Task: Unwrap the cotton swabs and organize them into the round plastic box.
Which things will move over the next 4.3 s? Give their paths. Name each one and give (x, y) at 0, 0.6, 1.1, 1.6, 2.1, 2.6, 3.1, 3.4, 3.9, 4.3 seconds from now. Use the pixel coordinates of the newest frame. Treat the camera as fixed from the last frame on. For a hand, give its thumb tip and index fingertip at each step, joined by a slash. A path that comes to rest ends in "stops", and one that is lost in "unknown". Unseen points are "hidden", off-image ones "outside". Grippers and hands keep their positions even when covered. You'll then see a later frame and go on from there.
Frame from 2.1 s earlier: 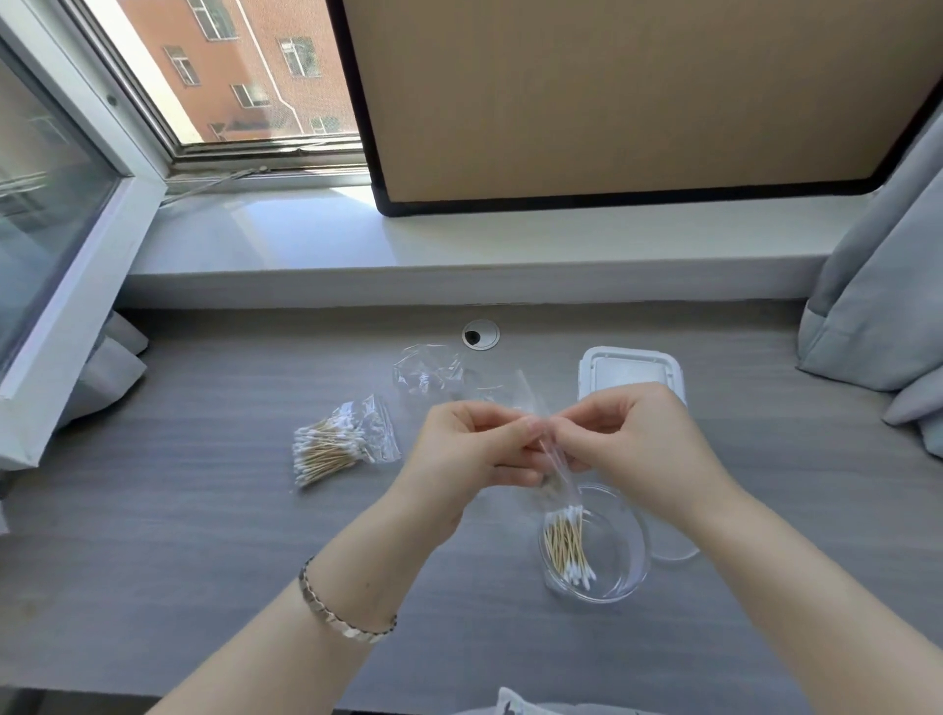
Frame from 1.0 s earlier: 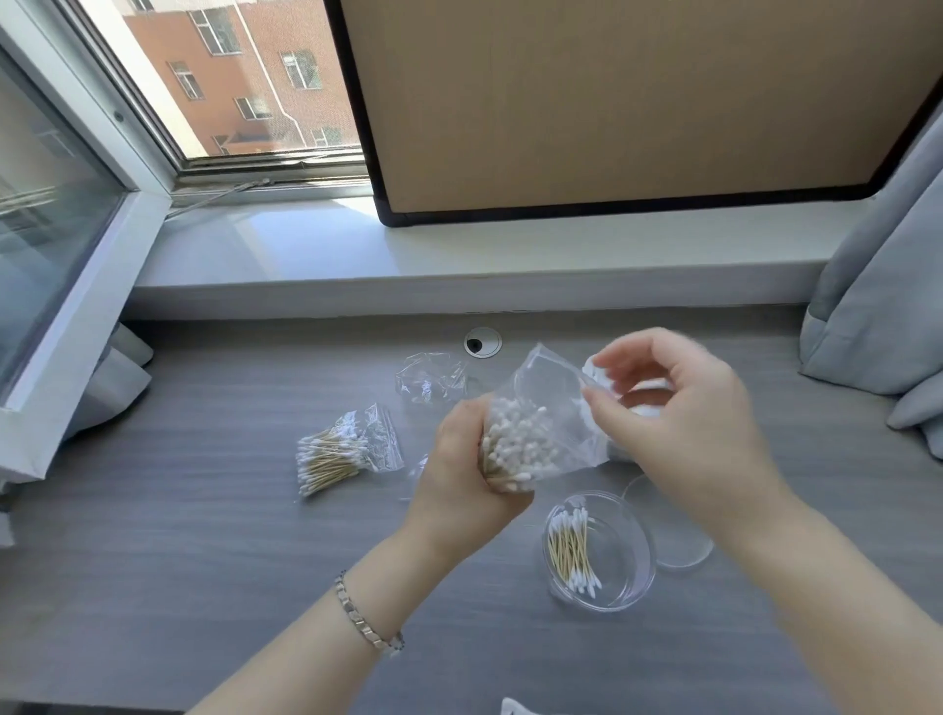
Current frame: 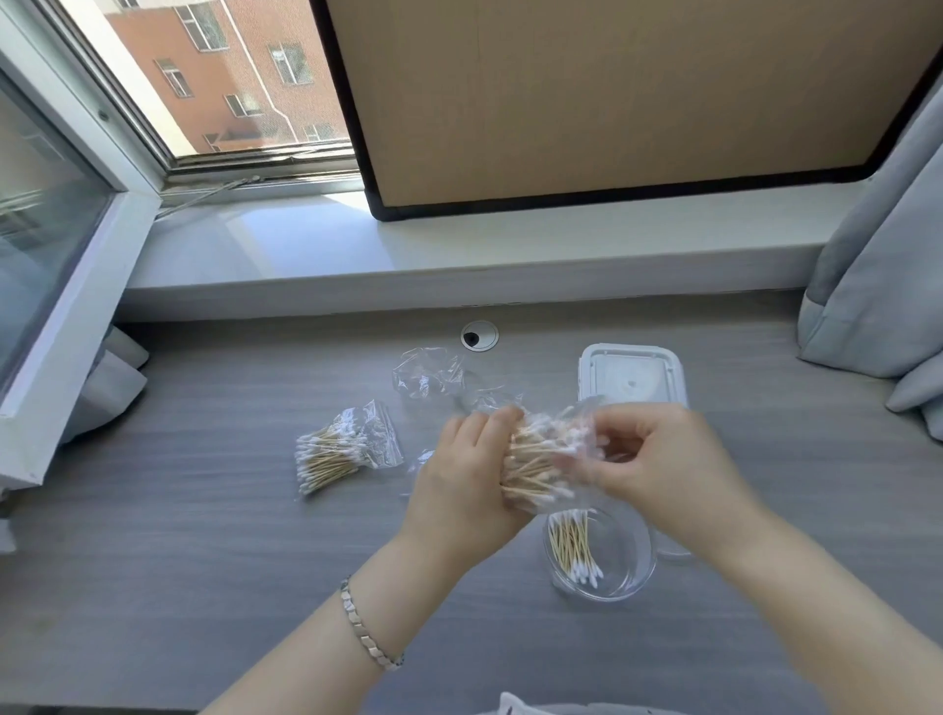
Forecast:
clear plastic swab bag: (542, 463) (565, 465) (592, 475) (594, 494) (575, 527) (437, 530) (425, 536) (418, 539) stops
bunch of cotton swabs: (567, 447) (627, 420) (693, 402) (675, 427) (668, 467) (631, 455) (647, 423) (656, 430) (670, 447) (608, 436)
left hand: (545, 489)/(520, 410) (579, 488)/(562, 439) (591, 508)/(554, 471) (594, 521)/(563, 494) (542, 550)/(547, 501) (438, 560)/(431, 506) (636, 492)/(631, 452) (629, 504)/(617, 532) (571, 450)/(561, 478) (578, 458)/(579, 450)
right hand: (550, 460)/(563, 462) (586, 419)/(609, 366) (685, 343)/(672, 400) (647, 363)/(668, 389) (653, 379)/(695, 415) (619, 367)/(662, 401) (633, 358)/(650, 394) (636, 364)/(650, 393) (634, 371)/(647, 414) (557, 423)/(571, 446)

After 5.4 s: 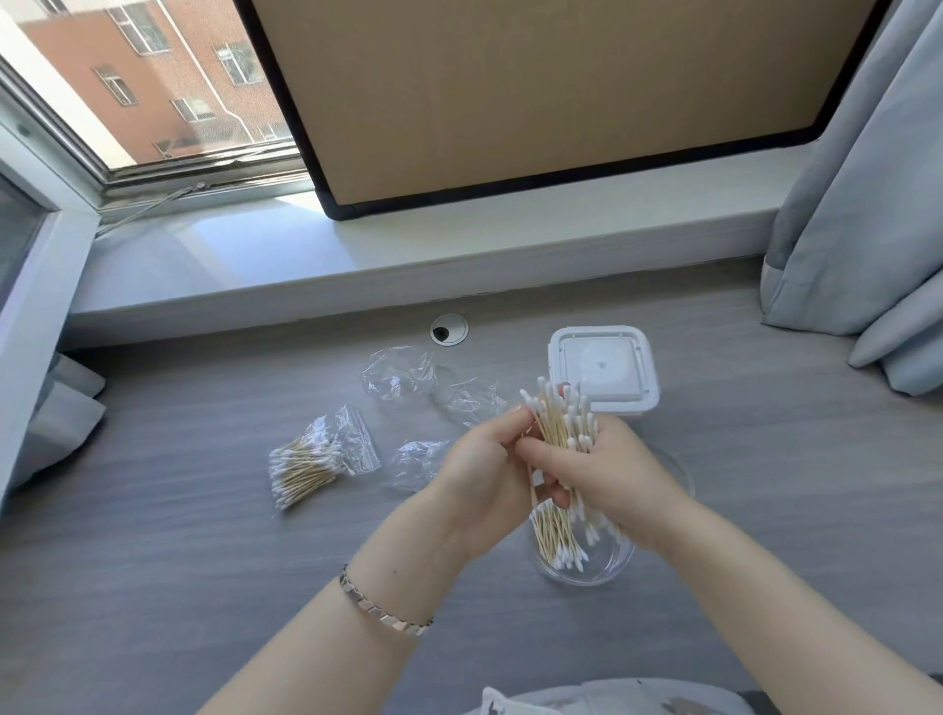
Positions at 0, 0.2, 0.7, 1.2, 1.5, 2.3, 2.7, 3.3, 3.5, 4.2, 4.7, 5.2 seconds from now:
clear plastic swab bag: (406, 544) (406, 544) (406, 544) (406, 544) (406, 544) (406, 544) (406, 544) (406, 544) (406, 544) (440, 530) (512, 512) (537, 490)
bunch of cotton swabs: (569, 442) (569, 435) (599, 384) (603, 406) (646, 572) outside (593, 507) (546, 513) (547, 509) hidden hidden hidden
bunch of cotton swabs: hidden hidden hidden hidden hidden hidden hidden hidden hidden hidden (531, 494) (571, 473)
left hand: (542, 410)/(588, 419) (550, 410)/(594, 386) (556, 386)/(614, 383) (556, 385)/(607, 380) (627, 502)/(659, 474) (720, 683)/(755, 687) (547, 488)/(535, 467) (531, 513)/(539, 489) (529, 512)/(537, 485) (417, 560)/(417, 525) (518, 533)/(507, 515) (552, 528)/(526, 499)
right hand: (512, 441)/(523, 450) (516, 427)/(531, 448) (527, 372)/(552, 360) (536, 395)/(554, 404) (574, 555)/(599, 554) outside (567, 513)/(584, 518) (562, 513)/(566, 498) (546, 528)/(543, 530) (526, 503)/(500, 495) (512, 522)/(533, 502) (549, 467)/(562, 462)

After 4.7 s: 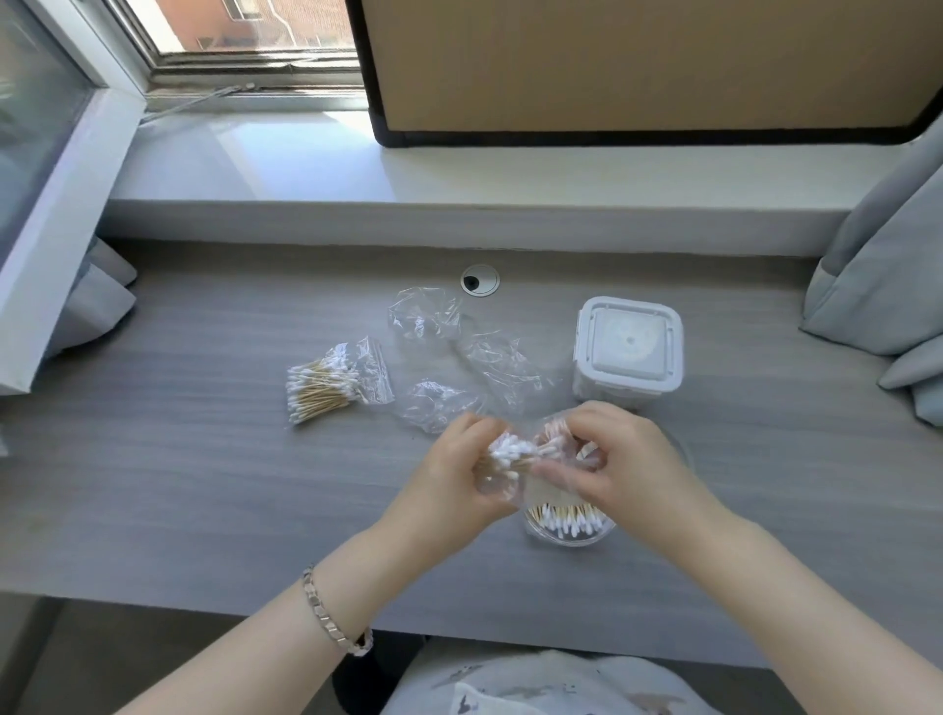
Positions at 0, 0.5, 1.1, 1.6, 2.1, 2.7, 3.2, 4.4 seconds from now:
clear plastic swab bag: (523, 460) (552, 443) (592, 410) (602, 438) (483, 433) (446, 460) stops
bunch of cotton swabs: (542, 448) (588, 433) (658, 392) (678, 404) (710, 418) (695, 371) (638, 408) (596, 476)
small bunch of cotton swabs: hidden hidden hidden hidden (479, 443) (433, 465) stops
left hand: (522, 483)/(515, 463) (556, 483)/(536, 451) (611, 446)/(604, 410) (604, 465)/(585, 458) (492, 454)/(484, 452) (541, 362)/(587, 380) (593, 373)/(646, 388) (605, 541)/(631, 381)
right hand: (520, 470)/(543, 455) (567, 425)/(582, 422) (605, 351)/(647, 332) (661, 342)/(685, 336) (762, 329)/(724, 358) (658, 300)/(696, 305) (572, 377)/(676, 303) (536, 459)/(564, 463)

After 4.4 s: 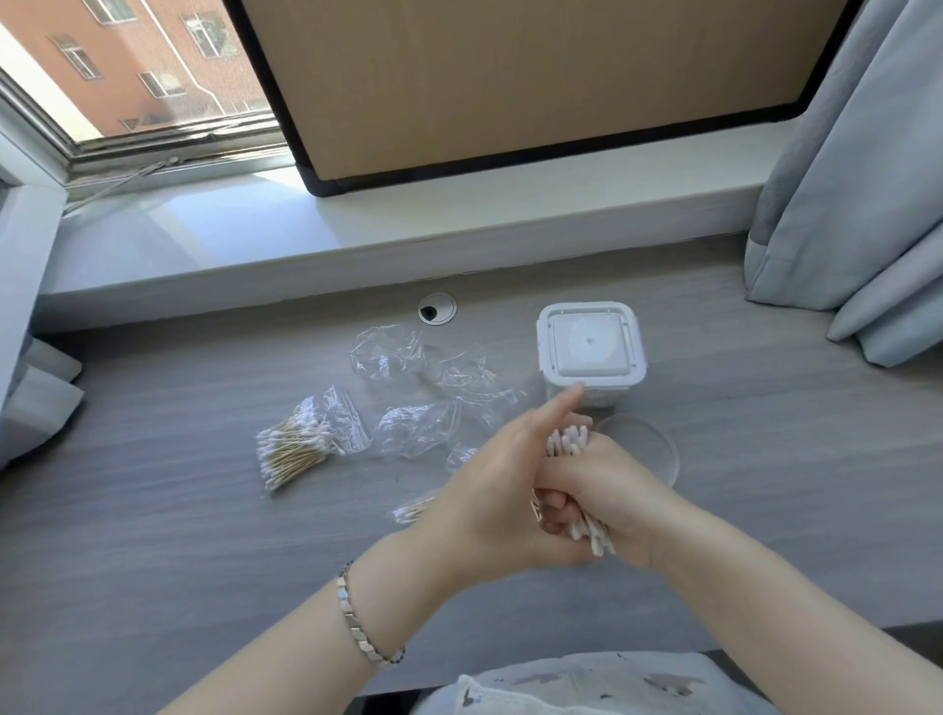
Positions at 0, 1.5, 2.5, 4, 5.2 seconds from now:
clear plastic swab bag: (427, 501) (427, 501) (482, 457) (528, 470) (440, 488)
bunch of cotton swabs: (578, 484) (533, 488) hidden hidden hidden
small bunch of cotton swabs: (415, 509) (415, 509) (444, 473) (559, 459) (546, 420)
left hand: (599, 548)/(590, 383) (540, 550)/(511, 424) (455, 515)/(477, 486) (505, 532)/(480, 443) (578, 441)/(592, 450)
right hand: (518, 479)/(543, 478) (520, 501)/(534, 481) (517, 437)/(495, 411) (563, 430)/(587, 464) (517, 417)/(536, 398)

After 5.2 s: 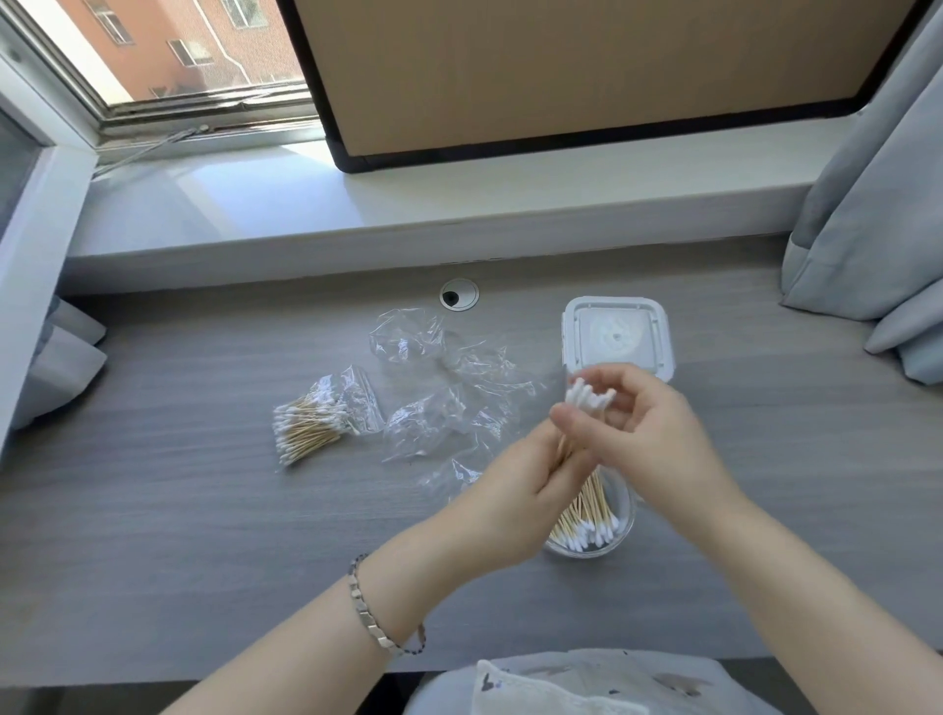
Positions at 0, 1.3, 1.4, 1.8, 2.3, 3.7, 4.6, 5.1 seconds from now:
clear plastic swab bag: (326, 416) (326, 416) (326, 416) (341, 405) (484, 383) (576, 407) (570, 381) (552, 370)
small bunch of cotton swabs: (581, 416) (566, 499) hidden hidden hidden hidden hidden hidden
left hand: (605, 439)/(619, 450) (522, 473)/(512, 480) (447, 437)/(438, 393) (344, 419)/(321, 365) (498, 414)/(499, 323) (578, 381)/(596, 407) (514, 387)/(500, 406) (550, 421)/(548, 363)
right hand: (544, 410)/(565, 392) (565, 485)/(566, 500) (548, 461)/(549, 462) (507, 424)/(505, 429) (502, 374)/(497, 384) (560, 393)/(561, 378) (615, 351)/(607, 348) (599, 337)/(571, 331)

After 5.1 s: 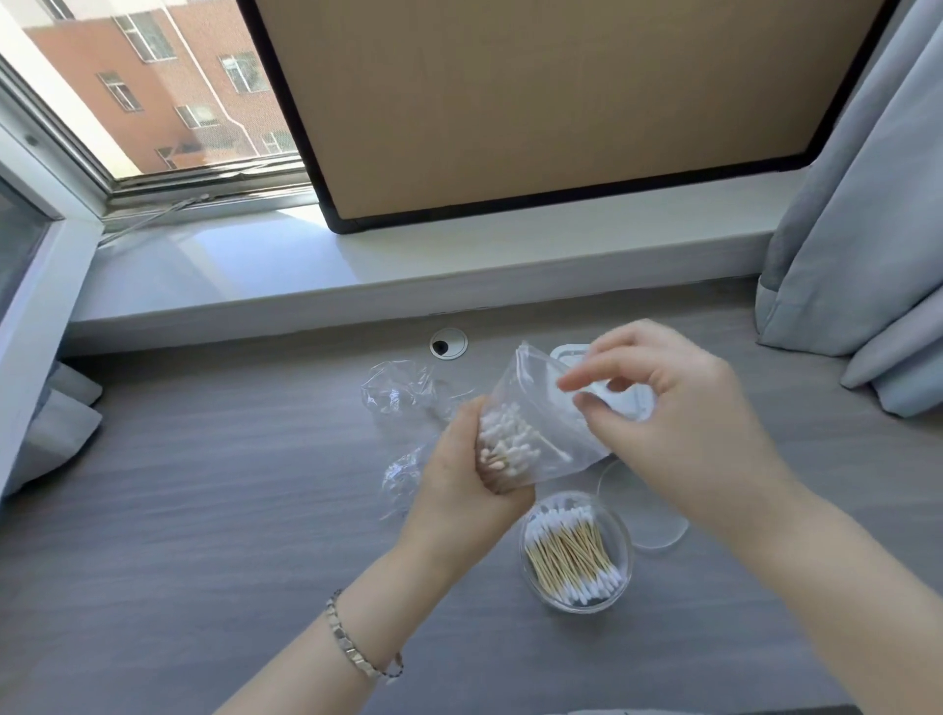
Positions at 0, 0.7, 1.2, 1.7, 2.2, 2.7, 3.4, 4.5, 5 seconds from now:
clear plastic swab bag: (530, 427) (553, 501) (561, 509) (551, 479) (555, 482) (598, 487) (604, 491) (473, 523) (473, 523)
bunch of cotton swabs: hidden hidden hidden (562, 473) (592, 458) (661, 434) (678, 438) (474, 439) (519, 357)
left hand: (535, 474)/(528, 419) (516, 523)/(522, 474) (542, 530)/(537, 414) (527, 503)/(525, 415) (556, 495)/(533, 478) (581, 526)/(552, 519) (569, 532)/(552, 512) (474, 534)/(418, 429) (476, 421)/(473, 423)
right hand: (572, 396)/(544, 393) (562, 482)/(573, 506) (539, 521)/(537, 510) (561, 474)/(564, 465) (546, 445)/(569, 440) (658, 373)/(650, 416) (658, 362)/(677, 382) (467, 394)/(468, 397) (492, 317)/(534, 296)

